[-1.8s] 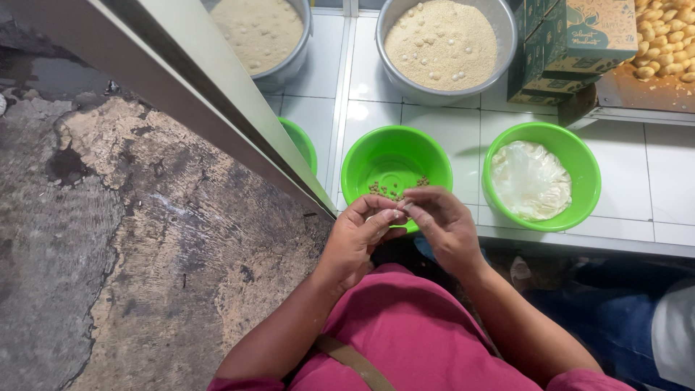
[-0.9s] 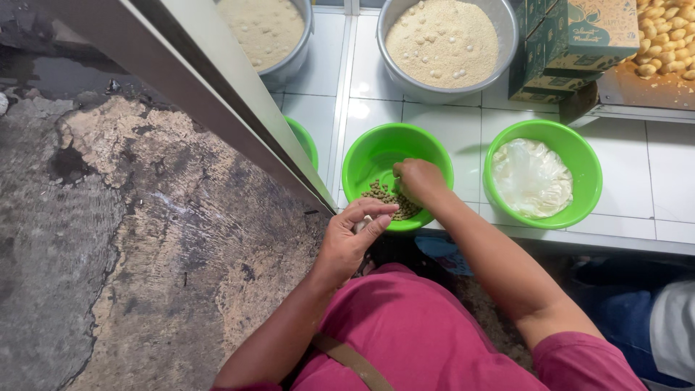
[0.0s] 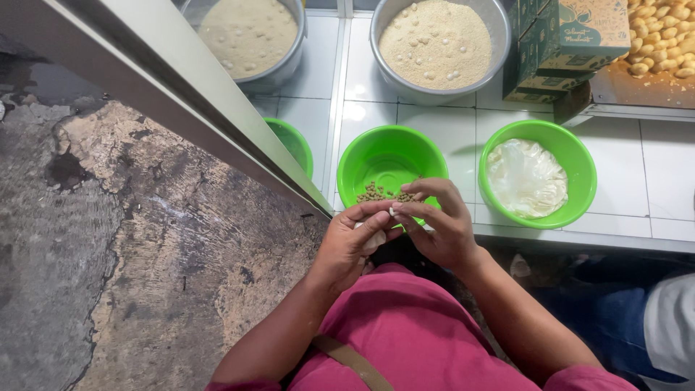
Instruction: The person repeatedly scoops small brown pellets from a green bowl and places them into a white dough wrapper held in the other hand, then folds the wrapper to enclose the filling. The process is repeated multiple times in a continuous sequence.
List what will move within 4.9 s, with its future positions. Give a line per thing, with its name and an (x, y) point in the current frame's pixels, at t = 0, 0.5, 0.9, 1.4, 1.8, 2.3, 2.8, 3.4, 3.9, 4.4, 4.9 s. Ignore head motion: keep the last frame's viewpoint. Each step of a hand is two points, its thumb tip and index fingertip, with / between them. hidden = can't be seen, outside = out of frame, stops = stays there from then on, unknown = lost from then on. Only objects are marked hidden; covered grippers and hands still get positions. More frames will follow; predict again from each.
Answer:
white dough lump: (374, 240) (381, 244) (380, 245) (383, 248) (371, 214) (363, 229) (362, 228) (364, 230) (351, 218) (336, 236) (346, 243)
small white dough piece: hidden hidden hidden hidden hidden (385, 212) (385, 213) (394, 218) (382, 217) (371, 217) (361, 217)
left hand: (380, 216)/(391, 206) (390, 215)/(405, 208) (388, 217)/(397, 202) (387, 215)/(407, 205) (365, 208)/(380, 196) (355, 203)/(383, 205) (381, 217)/(383, 208) (386, 221)/(396, 210) (370, 206)/(377, 192) (361, 228)/(366, 215) (352, 221)/(360, 209)
right hand: (397, 213)/(397, 204) (400, 226)/(405, 208) (407, 224)/(399, 209) (447, 162)/(461, 127) (380, 230)/(371, 210) (395, 215)/(385, 203) (394, 225)/(391, 212) (397, 223)/(401, 212) (403, 206)/(396, 197) (378, 189)/(380, 183) (376, 206)/(370, 195)

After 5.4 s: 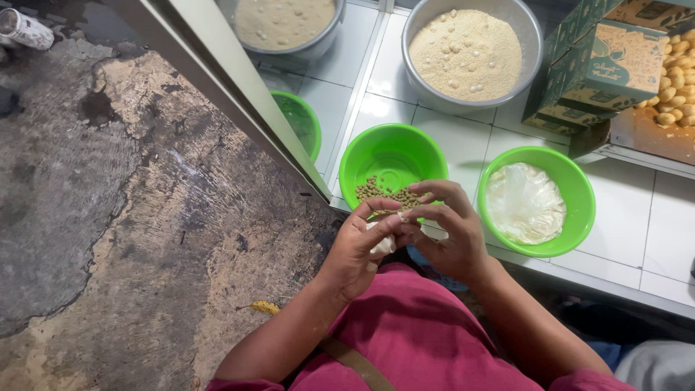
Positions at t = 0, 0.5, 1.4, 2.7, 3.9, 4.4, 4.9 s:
white dough lump: (381, 241) (417, 255) (384, 229) hidden (346, 238) (365, 238) (373, 237)
small white dough piece: (401, 215) (436, 223) hidden hidden hidden hidden hidden
small white dough piece: hidden hidden hidden hidden (360, 218) (387, 208) (396, 212)
left hand: (390, 221)/(393, 210) (425, 225)/(443, 213) (402, 217)/(415, 197) (375, 212)/(377, 213) (356, 213)/(368, 202) (377, 213)/(389, 203) (387, 209)/(405, 203)
right hand: (408, 229)/(410, 210) (441, 234)/(441, 219) (441, 178)/(424, 173) (405, 216)/(396, 202) (387, 184)/(389, 177) (393, 214)/(391, 201) (397, 222)/(399, 207)

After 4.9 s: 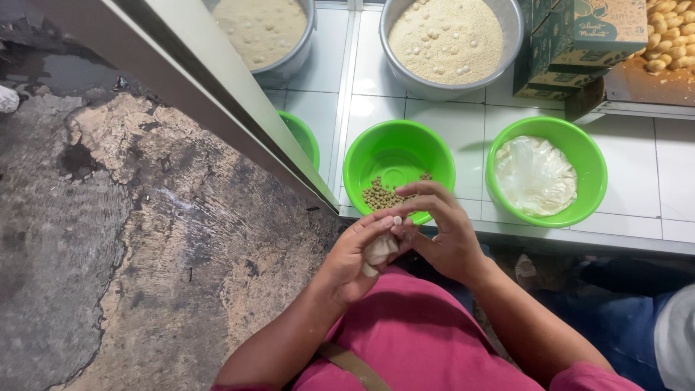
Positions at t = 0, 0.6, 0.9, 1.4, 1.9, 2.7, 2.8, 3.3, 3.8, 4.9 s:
white dough lump: (379, 250) (384, 252) (387, 253) (364, 212) (362, 217) (359, 225) (352, 223) (345, 229) (343, 230) (376, 245)
left hand: (387, 219)/(404, 209) (393, 226)/(409, 213) (397, 225)/(413, 211) (384, 209)/(379, 193) (380, 208)/(390, 204) (379, 215)/(385, 206) (373, 213)/(382, 202) (369, 226)/(372, 211) (364, 216)/(370, 200) (383, 218)/(393, 209)
right hand: (400, 231)/(399, 216) (416, 221)/(413, 208) (463, 143)/(472, 111) (387, 221)/(382, 208) (395, 219)/(387, 205) (393, 223)/(388, 211) (404, 197)/(395, 186) (384, 186)/(383, 182) (373, 206)/(372, 195) (395, 226)/(397, 206)

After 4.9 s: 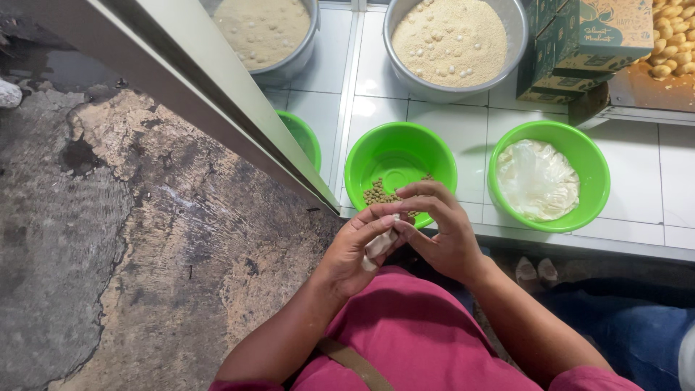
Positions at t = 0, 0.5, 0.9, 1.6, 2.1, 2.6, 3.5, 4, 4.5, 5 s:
white dough lump: (379, 245) (379, 248) (387, 255) (369, 254) (362, 223) (366, 242) (343, 236) (361, 246) (377, 248) (379, 248)
left hand: (387, 218)/(396, 210) (389, 223)/(397, 207) (398, 229)/(415, 221) (376, 202)/(382, 193) (381, 211)/(384, 206) (377, 212)/(387, 207) (370, 227)/(375, 213) (369, 216)/(374, 207) (385, 215)/(393, 211) (389, 218)/(399, 202)
right hand: (399, 226)/(401, 207) (404, 230)/(399, 216) (444, 169)/(459, 139) (389, 217)/(384, 204) (393, 220)/(392, 209) (405, 212)/(397, 199) (390, 181)/(391, 174) (382, 223)/(377, 212) (397, 228)/(399, 214) (404, 229)/(398, 213)

